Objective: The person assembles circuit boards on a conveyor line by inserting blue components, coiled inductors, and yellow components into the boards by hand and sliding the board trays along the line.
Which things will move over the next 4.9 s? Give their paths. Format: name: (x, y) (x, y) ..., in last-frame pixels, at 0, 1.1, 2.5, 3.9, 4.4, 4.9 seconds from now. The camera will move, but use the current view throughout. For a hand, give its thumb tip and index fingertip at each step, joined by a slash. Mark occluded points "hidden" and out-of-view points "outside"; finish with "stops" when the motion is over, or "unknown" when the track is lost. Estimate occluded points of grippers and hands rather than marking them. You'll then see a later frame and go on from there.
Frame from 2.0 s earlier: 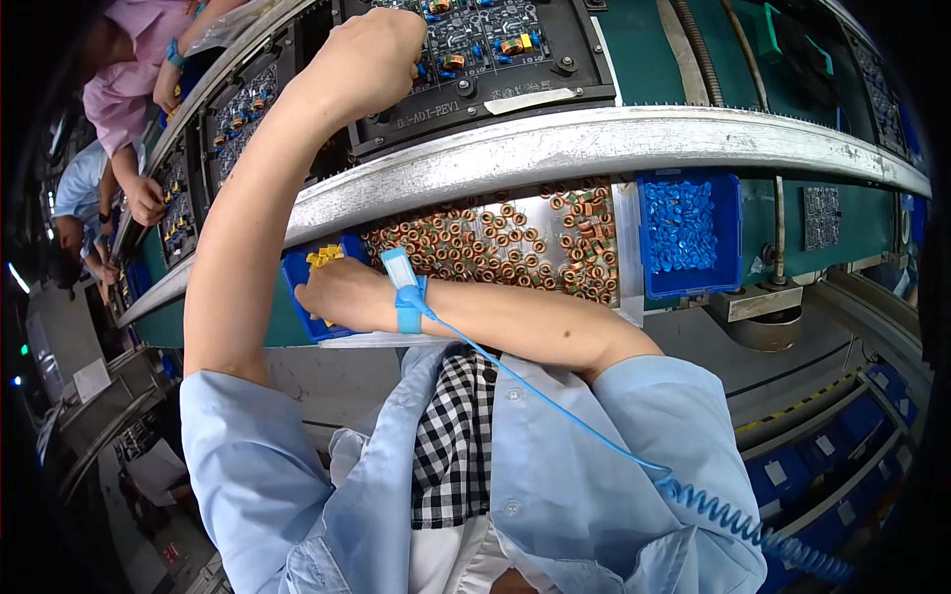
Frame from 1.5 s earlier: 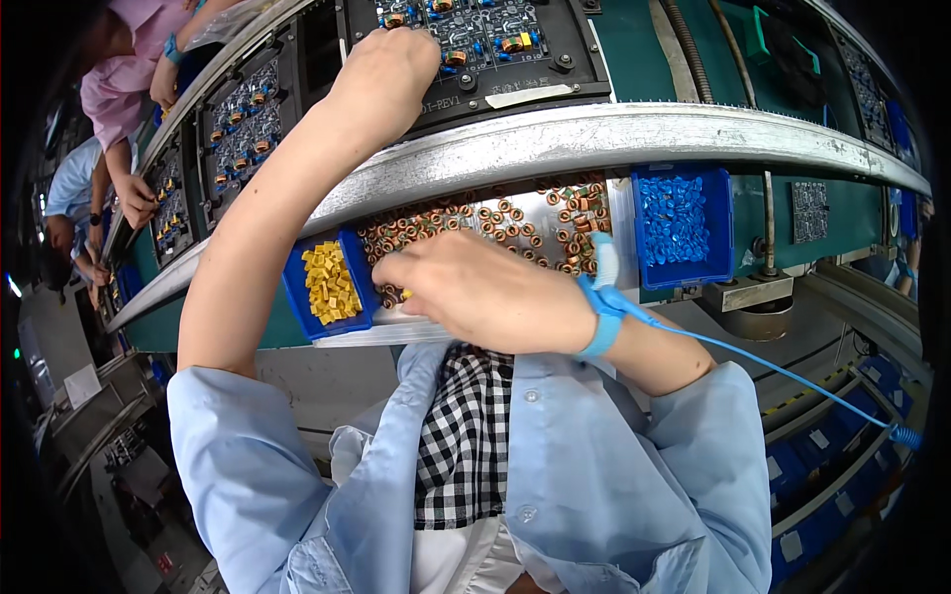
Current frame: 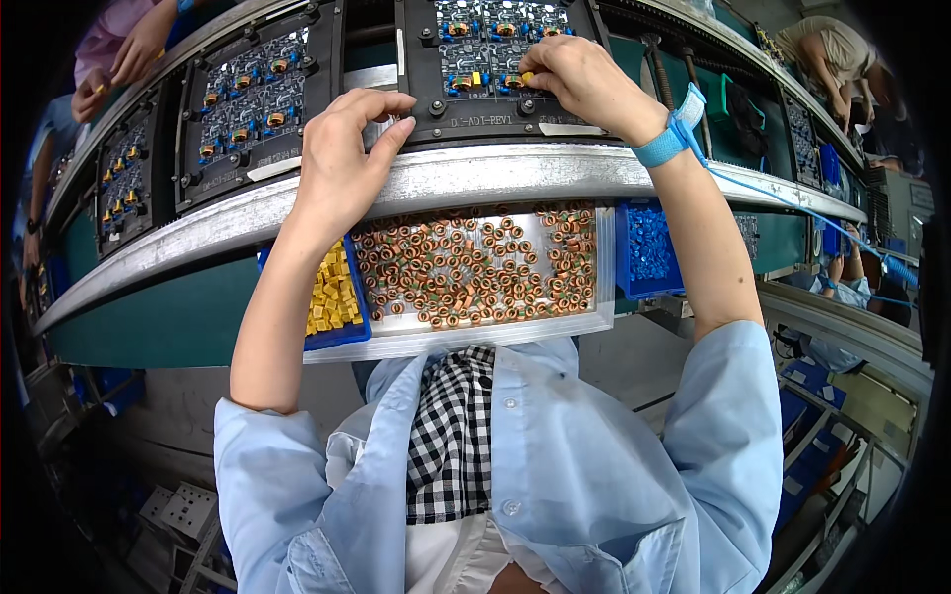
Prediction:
black tray of circuit boards with coils and yellow parts: (490, 62) (450, 64) (400, 61) stops
black tray of circuit boards with blue parts: (802, 144) (802, 144) (759, 116) (625, 73) stops
yellow block component: (526, 77) (447, 83) stops
blue disc component: hidden hidden hidden hidden (691, 150) (670, 102)
left hand: (400, 127)/(405, 108) (346, 149)/(340, 141) (300, 170)/(304, 157) (633, 262)/(632, 263) (632, 122)/(627, 118) (622, 127)/(614, 121)
right hand: (532, 77)/(531, 70) (548, 80)/(553, 81) (721, 133)/(726, 134) (659, 238)/(652, 231) (684, 153)/(685, 147) (676, 112)/(676, 105)

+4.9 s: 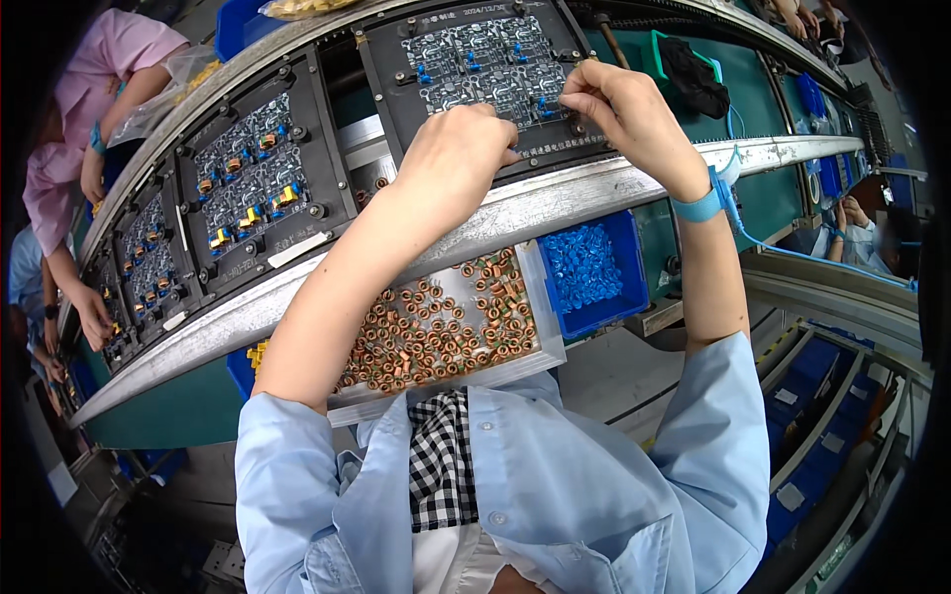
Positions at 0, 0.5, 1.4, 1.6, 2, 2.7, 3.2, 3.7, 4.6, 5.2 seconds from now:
blue disc component: (562, 98) (572, 59) (554, 41) (552, 41) (553, 41) (553, 44) (550, 47) hidden hidden hidden
blue disc component: hidden hidden hidden hidden hidden hidden hidden hidden (591, 86) (587, 108)
left hand: (504, 154)/(494, 149) (459, 124)/(465, 112) (442, 111)/(450, 101) (441, 110)/(449, 100) (440, 108)/(449, 100) (439, 104)/(447, 95) (437, 104)/(444, 99) (439, 102)/(446, 97) (525, 42)/(524, 42) (524, 41)/(516, 47)
right hand: (572, 109)/(570, 99) (579, 70)/(566, 65) (556, 27)/(564, 28) (554, 27)/(563, 29) (552, 36)/(565, 42) (545, 42)/(553, 47) (544, 40)/(561, 46) (551, 44)/(563, 48) (601, 81)/(597, 84) (596, 111)/(598, 113)

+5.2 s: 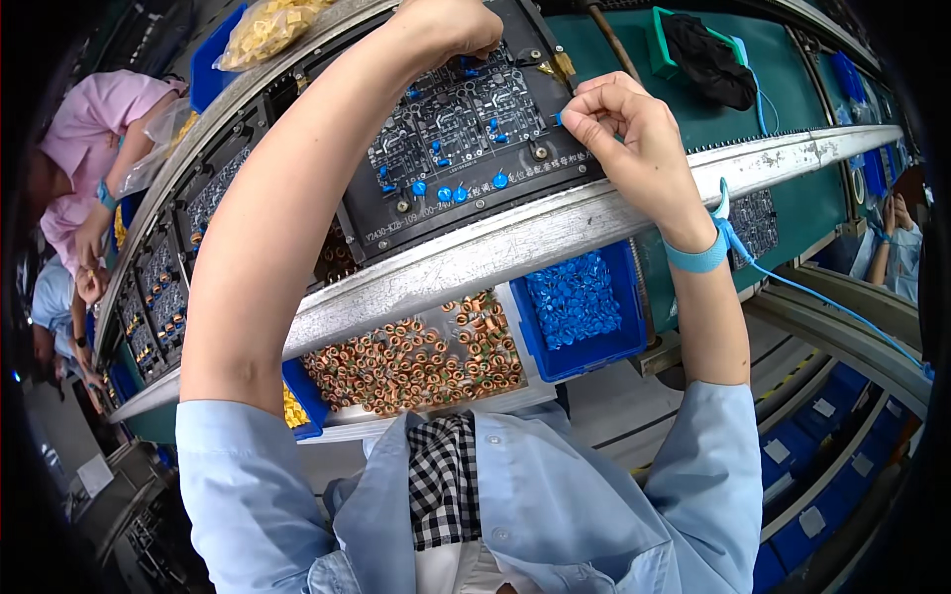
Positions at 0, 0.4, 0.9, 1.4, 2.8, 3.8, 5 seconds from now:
blue disc component: (559, 119) (558, 118) (557, 116) (555, 114) (568, 103) (548, 108) (528, 111)
left hand: (487, 43)/(480, 51) (473, 37)/(466, 45) (469, 40)/(462, 47) (493, 45)/(484, 49) (509, 168)/(507, 166) (389, 85)/(394, 90) (395, 81)/(386, 87)

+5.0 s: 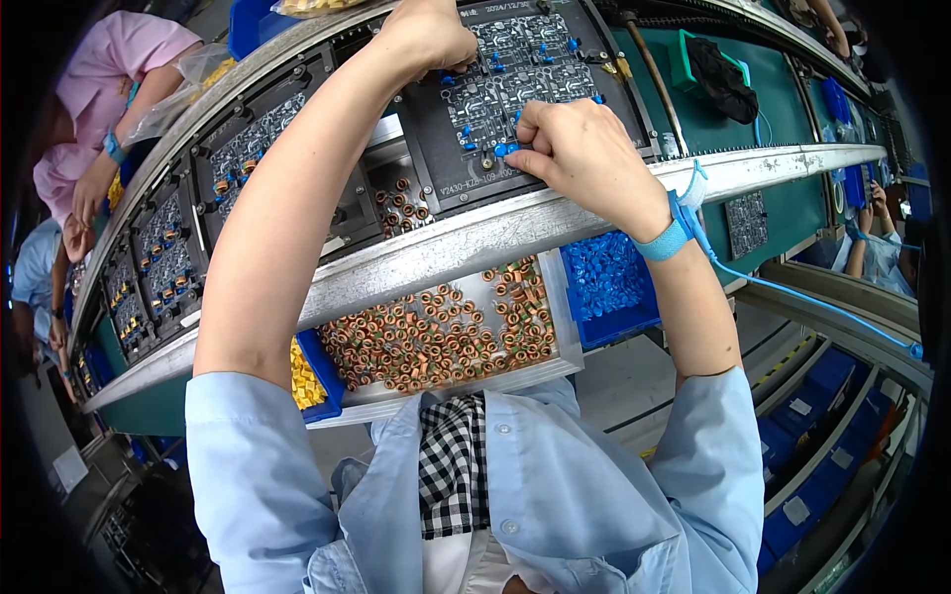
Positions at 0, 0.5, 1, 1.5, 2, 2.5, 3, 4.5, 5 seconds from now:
left hand: (462, 56)/(450, 60) (465, 51)/(453, 60) (459, 58)/(452, 64) (471, 80)/(471, 77) (498, 140)/(483, 140) (501, 149)/(494, 153) (429, 96)/(434, 97) (422, 91)/(433, 87) (421, 89)/(433, 88)
right hand: (525, 153)/(538, 148) (525, 148)/(533, 144) (530, 146)/(536, 145) (531, 140)/(540, 137) (539, 134)/(555, 133) (545, 146)/(557, 139) (563, 145)/(565, 133) (536, 17)/(552, 18) (542, 24)/(554, 25)

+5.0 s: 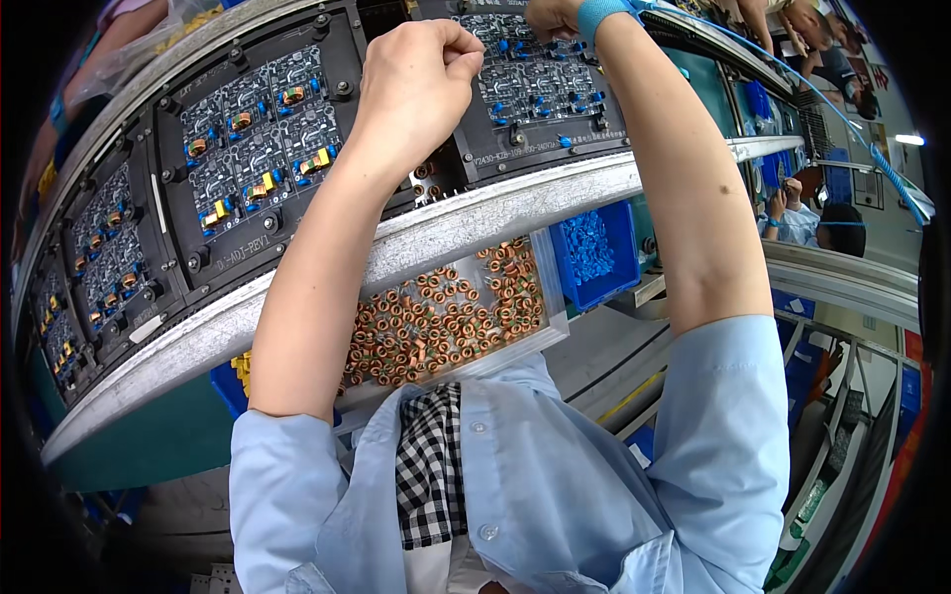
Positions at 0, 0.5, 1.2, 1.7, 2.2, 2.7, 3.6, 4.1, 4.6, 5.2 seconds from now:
blue disc component: (481, 52) (479, 51) (476, 51) (474, 54) (506, 81) hidden hidden hidden hidden hidden
blue disc component: (565, 143) (565, 143) (565, 143) (565, 143) (564, 136) (582, 122) (613, 99) hidden hidden hidden
right hand: (535, 22)/(544, 25) (551, 36)/(556, 38) (540, 24)/(549, 23) (543, 39)/(551, 35) (560, 115)/(566, 109) (561, 124)/(564, 125) (597, 91)/(597, 89) (557, 66)/(560, 65) (552, 67)/(559, 63) (554, 75)/(564, 69)

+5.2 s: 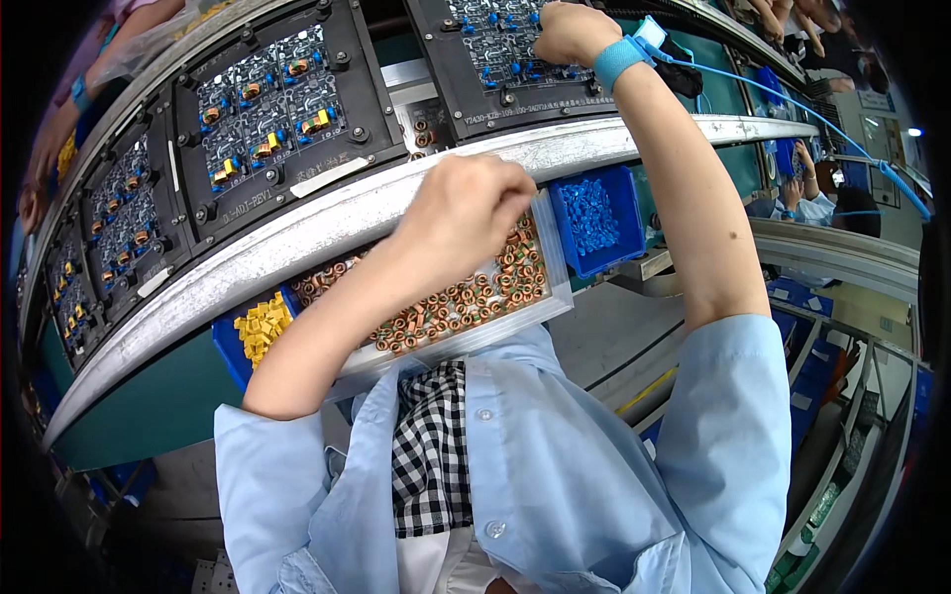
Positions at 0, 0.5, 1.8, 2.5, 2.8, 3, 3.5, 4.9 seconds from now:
copper coil inductor: hidden hidden (511, 218) (509, 221) (562, 35) (527, 7) (521, 15) (520, 20)
copper coil inductor: hidden hidden (494, 236) (459, 245) (463, 263) (448, 272) stops
left hand: (509, 198)/(515, 195) (496, 239)/(506, 220) (490, 251)/(490, 232) (458, 258)/(459, 239) (461, 275)/(462, 257) (450, 284)/(452, 266) stops
right hand: (545, 47)/(556, 42) (566, 64)/(562, 59) (525, 221)/(520, 213) (513, 221)/(502, 187) (551, 45)/(544, 25) (525, 13)/(518, 0) (523, 18)/(516, 9) (524, 19)/(517, 13)

